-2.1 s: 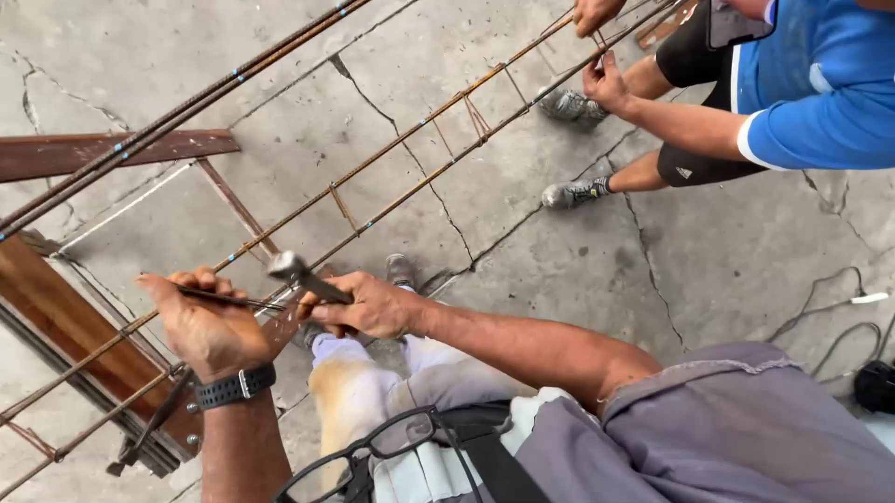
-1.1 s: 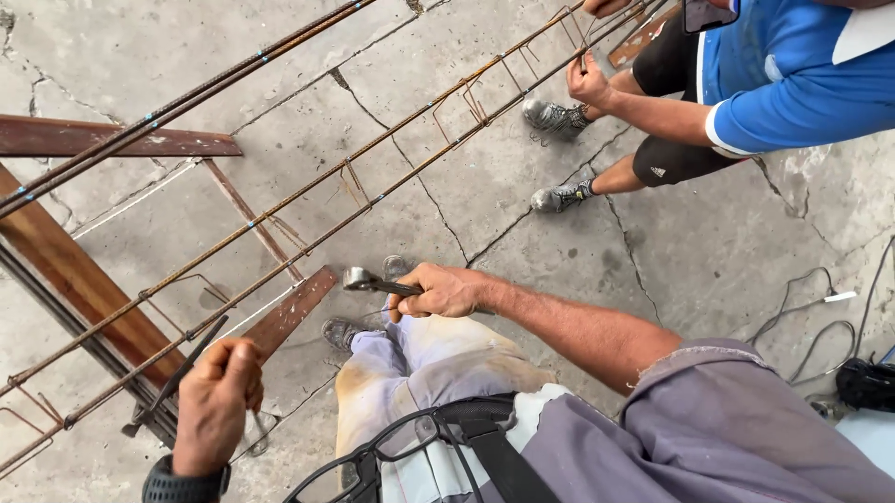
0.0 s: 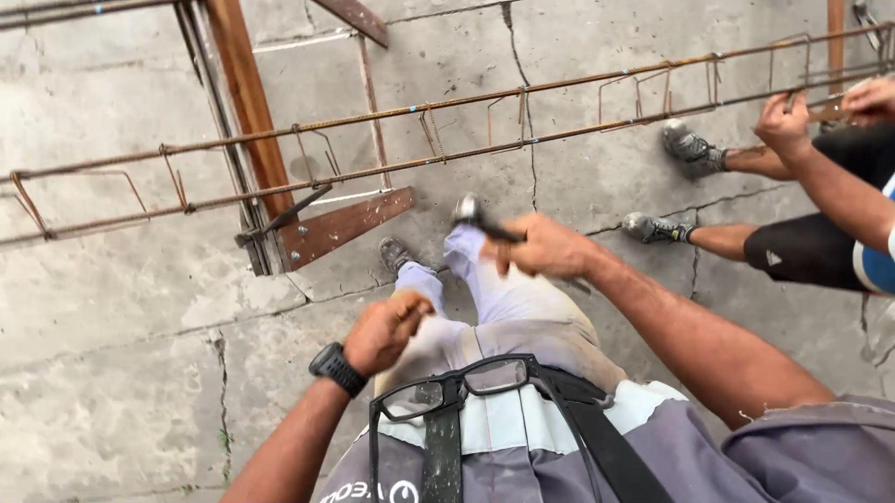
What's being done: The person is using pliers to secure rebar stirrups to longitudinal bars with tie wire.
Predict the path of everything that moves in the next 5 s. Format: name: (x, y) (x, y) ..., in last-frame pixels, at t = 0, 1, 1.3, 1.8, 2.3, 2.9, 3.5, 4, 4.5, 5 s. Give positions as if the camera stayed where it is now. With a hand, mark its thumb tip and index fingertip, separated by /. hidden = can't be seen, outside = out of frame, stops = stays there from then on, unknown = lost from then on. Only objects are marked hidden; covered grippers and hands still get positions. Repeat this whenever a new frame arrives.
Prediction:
long steel end-cutting pliers: (503, 238) (441, 123) (435, 124) (438, 121) (438, 113) (439, 112) (439, 123) (449, 159) (439, 168) (463, 154)
bundle of thin tie wire: (424, 307) (410, 187) (413, 176) (425, 170) (420, 166) (421, 167) (423, 170) stops
left hand: (427, 309)/(429, 316) (410, 191)/(413, 178) (416, 181)/(413, 163) (426, 165)/(437, 182) (428, 163)/(429, 174) (428, 169)/(423, 159) (430, 168)/(429, 177) (430, 171)/(426, 182) (437, 175)/(423, 187) (427, 171)/(423, 178)
right hand: (491, 254)/(497, 273) (419, 139)/(421, 135) (413, 144)/(417, 135) (418, 145)/(423, 133) (423, 115)/(415, 120) (422, 105)/(419, 103) (421, 117)/(416, 125) (435, 180)/(428, 161) (442, 173)/(445, 164) (448, 167)/(446, 162)

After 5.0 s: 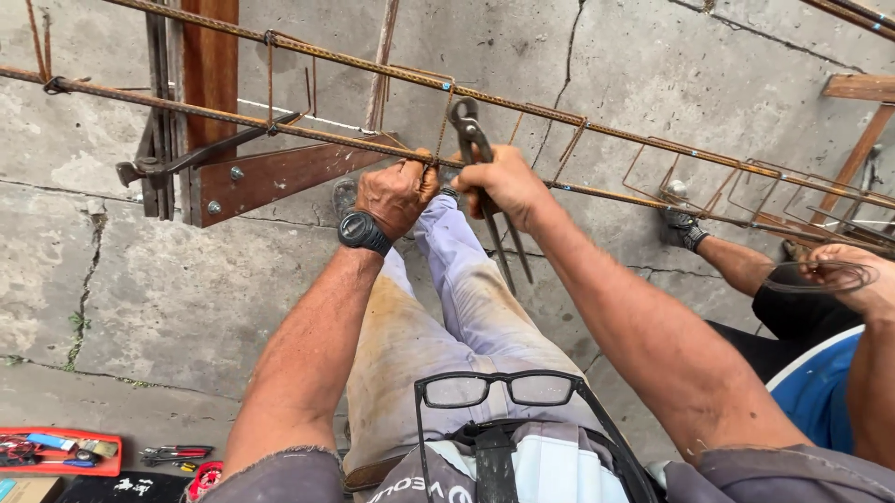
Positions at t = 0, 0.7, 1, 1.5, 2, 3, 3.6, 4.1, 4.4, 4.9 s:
long steel end-cutting pliers: (482, 175) (471, 170) (474, 170) (474, 172) (461, 166) (447, 147) (447, 159) (467, 288) (429, 271) (418, 263)
bundle of thin tie wire: (427, 176) (425, 169) (424, 168) (421, 173) (408, 271) (418, 289) (360, 273) (367, 272) stops
left hand: (429, 167)/(420, 173) (435, 167)/(420, 172) (431, 170)/(422, 160) (432, 166)/(418, 168) (426, 172)/(425, 167) (421, 181)/(411, 186) (426, 187)/(429, 176) (419, 184)/(429, 180) stops
right hand: (457, 183)/(458, 174) (455, 144)/(444, 135) (461, 131)/(447, 136) (451, 135)/(443, 144) (422, 169)/(433, 161) (430, 160)/(437, 166) (425, 165)/(441, 163) (457, 321)/(449, 322) (433, 315)/(428, 286) (420, 308)/(414, 278)

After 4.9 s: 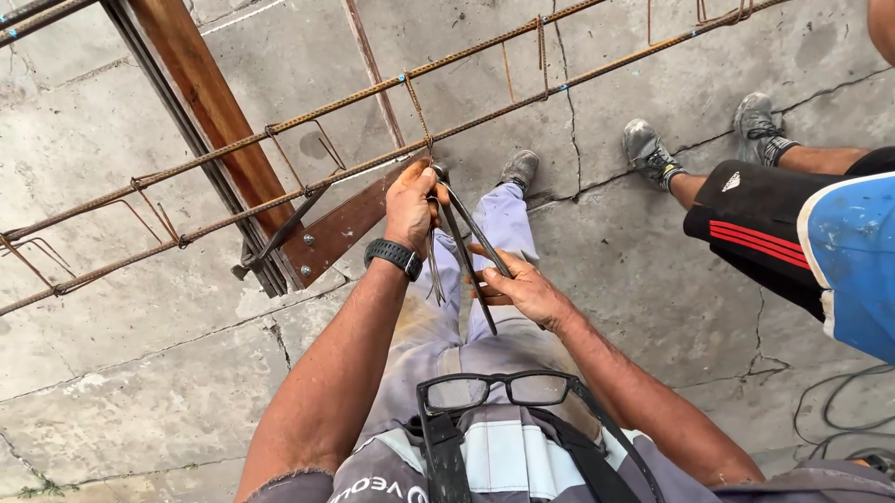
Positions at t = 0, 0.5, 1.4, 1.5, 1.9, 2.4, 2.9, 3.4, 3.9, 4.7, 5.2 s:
long steel end-cutting pliers: (466, 235) (457, 227) (459, 229) (458, 227) (455, 217) (468, 221) (468, 232) (463, 213) (471, 238) (469, 227) (466, 217)
bundle of thin tie wire: (434, 263) (431, 262) (429, 273) (433, 276) (441, 295) (473, 284) (464, 250) (478, 237) (473, 244) (465, 299) hidden
left hand: (430, 171)/(430, 158) (430, 172)/(434, 161) (436, 175)/(437, 163) (437, 176)/(437, 164) (489, 212)/(433, 185) (479, 169)/(472, 196) (466, 166)/(471, 202) (503, 190)/(479, 209) (479, 185)/(473, 227) (497, 192)/(486, 224) (503, 209)/(477, 214)
right hand: (485, 270)/(471, 249) (475, 262)/(459, 239) (464, 261)/(453, 268) (462, 258)/(456, 275) (469, 263)/(473, 270) (493, 285)/(495, 265) (477, 304)/(471, 302) (484, 286)/(488, 284) (469, 287)/(473, 294) (475, 293)/(487, 290) (479, 285)/(483, 292)

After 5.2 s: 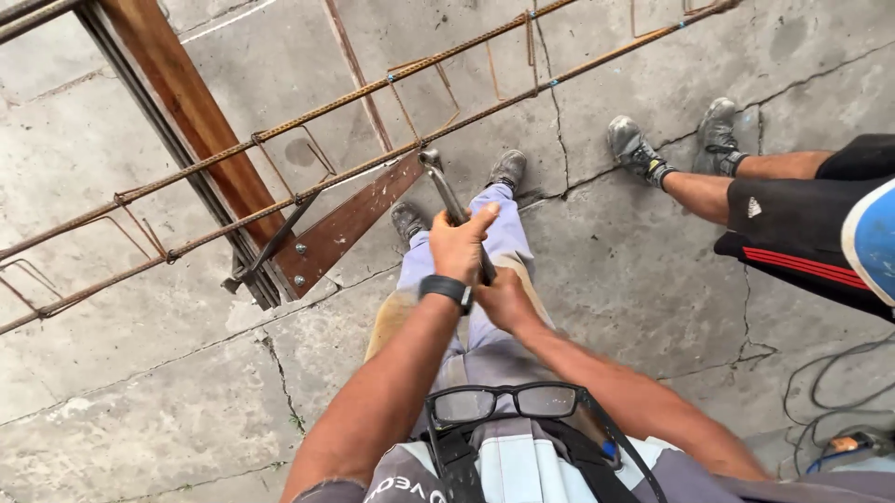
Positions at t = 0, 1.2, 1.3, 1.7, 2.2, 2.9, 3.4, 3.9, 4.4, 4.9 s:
long steel end-cutting pliers: (459, 217) (463, 229) (462, 228) (484, 235) (491, 217) (750, 160) (579, 244) (572, 228) (592, 159) (552, 35)
bundle of thin tie wire: hidden (467, 296) (468, 297) (472, 278) (486, 260) (430, 234) (485, 239) (509, 226) (512, 225) (505, 152)
left hand: (496, 206)/(470, 213) (470, 194)/(469, 222) (458, 197)/(467, 227) (495, 205)/(485, 220) (495, 206)/(500, 200) (432, 237)/(433, 260) (486, 229)/(470, 270) (506, 226)/(502, 265) (524, 202)/(542, 204) (505, 164)/(505, 155)
right hand: (475, 284)/(480, 291) (479, 309)/(482, 312) (469, 297)/(487, 305) (502, 299)/(519, 286) (524, 306)/(529, 284) (784, 154)/(742, 129) (549, 186)/(529, 208) (526, 191)/(535, 190) (532, 149)/(539, 140) (532, 64)/(539, 62)

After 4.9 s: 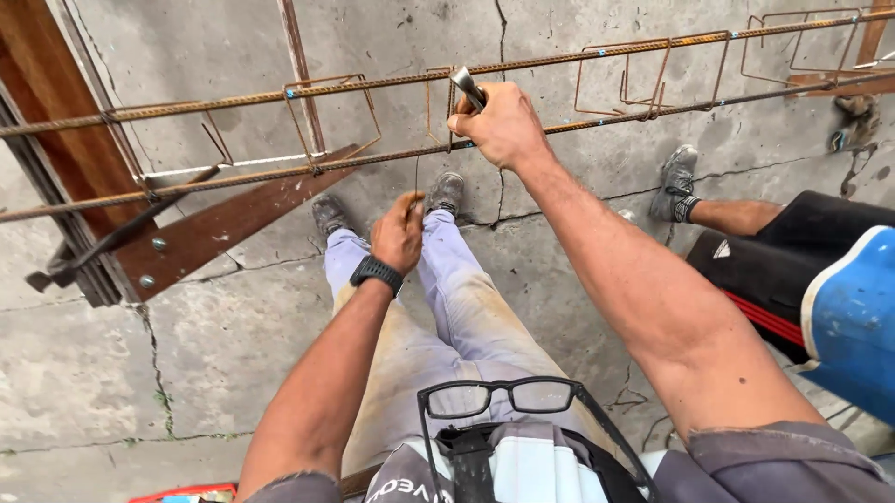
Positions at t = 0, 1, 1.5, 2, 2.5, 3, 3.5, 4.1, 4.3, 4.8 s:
long steel end-cutting pliers: (480, 101) (509, 100) (521, 131) (522, 203) (532, 231) (577, 182) (526, 180) (521, 136) (510, 133) (503, 131)
bundle of thin tie wire: (415, 198) (466, 155) (467, 147) (448, 239) (455, 278) (453, 265) (474, 220) (443, 194) (455, 163) (467, 159)
left hand: (418, 206)/(423, 195) (470, 151)/(469, 140) (477, 157)/(465, 146) (453, 234)/(455, 237) (426, 233)/(427, 248) (458, 265)/(458, 287) (468, 229)/(468, 220) (433, 200)/(431, 167) (459, 172)/(458, 152) (472, 154)/(472, 163)
right hand: (455, 123)/(461, 123) (480, 111)/(481, 108) (477, 114)/(472, 110) (486, 206)/(487, 204) (489, 219)/(493, 232) (555, 142)/(562, 148) (479, 163)/(484, 177) (490, 137)/(492, 137) (484, 138)/(490, 145) (479, 140)/(491, 142)

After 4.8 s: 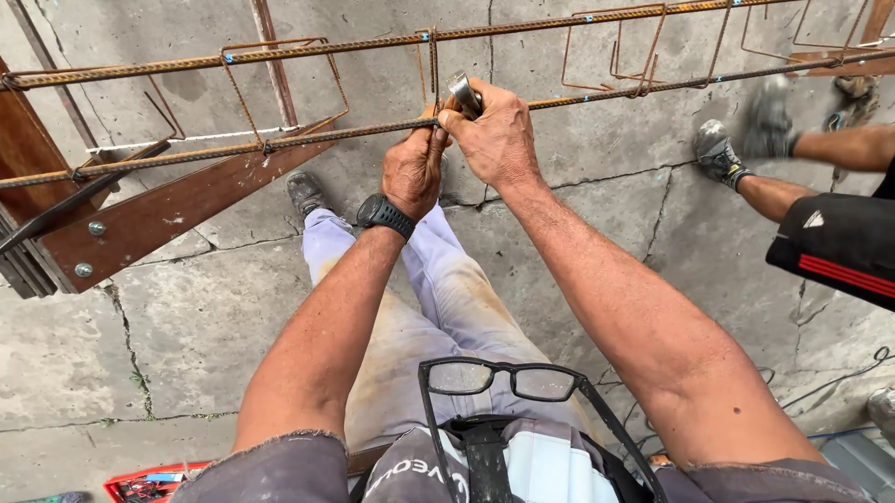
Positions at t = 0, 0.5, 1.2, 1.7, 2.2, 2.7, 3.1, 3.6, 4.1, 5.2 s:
long steel end-cutting pliers: (471, 106) (485, 123) (493, 161) (522, 172) (514, 153) (481, 155) (472, 163) (470, 167) (477, 164) (477, 160)
bundle of thin tie wire: (434, 137) (432, 135) (431, 141) (433, 137) (434, 135) (437, 125) (437, 125) (437, 129) (436, 130) (437, 273)
left hand: (440, 132)/(441, 141) (437, 132)/(436, 117) (449, 141)/(435, 131) (443, 135)/(431, 129) (440, 135)/(429, 132) (442, 130)/(431, 123) (444, 132)/(432, 122) (444, 134)/(434, 128) (443, 131)/(432, 123) (430, 167)/(414, 140)
right hand: (445, 116)/(457, 119) (444, 81)/(438, 97) (464, 150)/(463, 140) (473, 142)/(476, 117) (456, 136)/(466, 140) (457, 104)/(441, 87) (460, 92)/(447, 92) (465, 92)/(450, 101) (456, 92)/(446, 106) (426, 130)/(439, 120)

